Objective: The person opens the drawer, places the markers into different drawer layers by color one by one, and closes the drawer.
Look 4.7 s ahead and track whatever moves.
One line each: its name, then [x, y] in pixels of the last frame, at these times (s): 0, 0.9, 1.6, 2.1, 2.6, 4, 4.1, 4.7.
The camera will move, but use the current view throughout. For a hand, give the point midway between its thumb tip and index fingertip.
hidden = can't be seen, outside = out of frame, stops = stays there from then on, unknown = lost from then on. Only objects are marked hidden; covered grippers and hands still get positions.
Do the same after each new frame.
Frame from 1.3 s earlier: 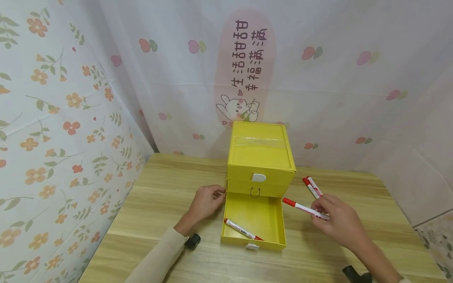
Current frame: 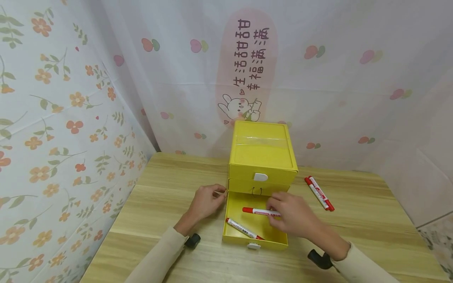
white marker with red cap: [262, 212] [256, 215] [252, 221] [249, 224] [248, 224] [250, 227] stops
right hand: [273, 216] [263, 217] [262, 224] [260, 228] [259, 229] [296, 206] [301, 204] [322, 191]

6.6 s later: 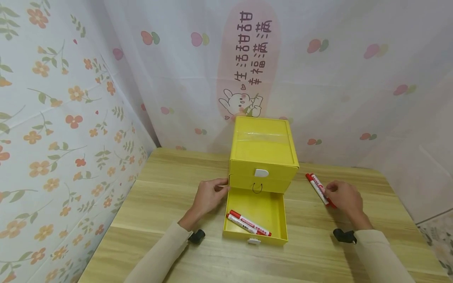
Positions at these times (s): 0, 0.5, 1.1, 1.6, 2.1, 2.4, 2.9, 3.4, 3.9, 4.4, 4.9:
white marker with red cap: [321, 188] [323, 188] [325, 186] [328, 185] [328, 184] [326, 185] [323, 188] [315, 196] [296, 201] [273, 202] [257, 204]
right hand: [330, 192] [331, 194] [332, 195] [336, 192] [337, 191] [336, 192] [332, 196] [325, 204] [307, 208] [284, 207] [268, 207]

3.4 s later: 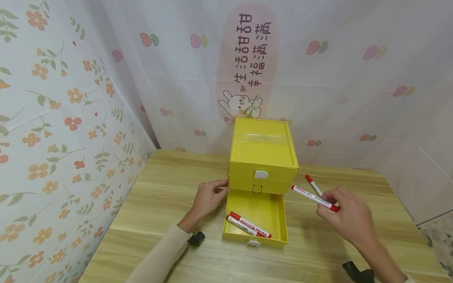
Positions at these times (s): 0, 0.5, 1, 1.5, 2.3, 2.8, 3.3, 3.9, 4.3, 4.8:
white marker with red cap: [315, 198] [297, 203] [273, 204] [258, 205] [250, 212] [246, 214] [245, 214] [246, 217] [250, 220] [250, 220]
right hand: [325, 206] [307, 210] [284, 208] [267, 209] [259, 215] [256, 220] [256, 220] [259, 220] [262, 217] [286, 206]

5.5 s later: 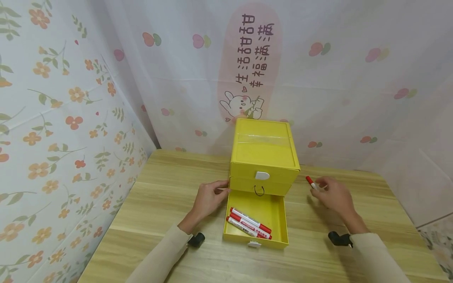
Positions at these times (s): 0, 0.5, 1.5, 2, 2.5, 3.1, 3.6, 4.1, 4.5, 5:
white marker with red cap: [315, 187] [317, 191] [318, 191] [319, 191] [319, 188] [319, 185] [319, 184] [320, 186] [321, 193] [308, 204]
right hand: [316, 188] [321, 192] [322, 195] [322, 195] [323, 192] [324, 190] [325, 190] [326, 192] [328, 199] [314, 208]

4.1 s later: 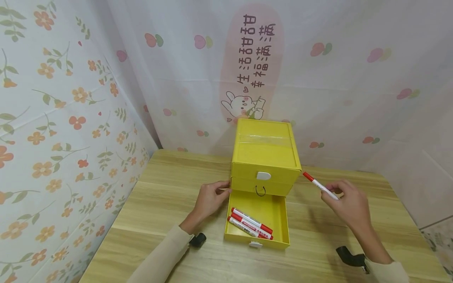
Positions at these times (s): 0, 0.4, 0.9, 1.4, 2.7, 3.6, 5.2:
white marker with red cap: [321, 186] [322, 193] [308, 203] [289, 207] [254, 206] [246, 211] [250, 214]
right hand: [328, 193] [329, 200] [316, 209] [297, 211] [263, 208] [258, 212] [263, 217]

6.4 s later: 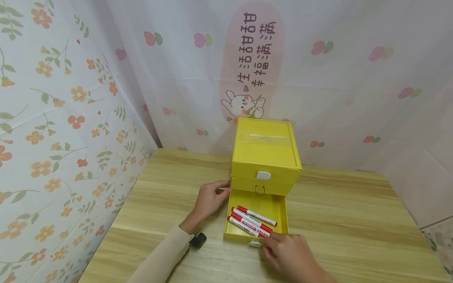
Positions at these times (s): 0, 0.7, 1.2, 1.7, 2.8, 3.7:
yellow drawer with white handle: [257, 219] [256, 218] [257, 214] [256, 208] [252, 199] [252, 196]
right hand: [265, 248] [264, 247] [264, 237] [265, 226] [266, 202] [268, 201]

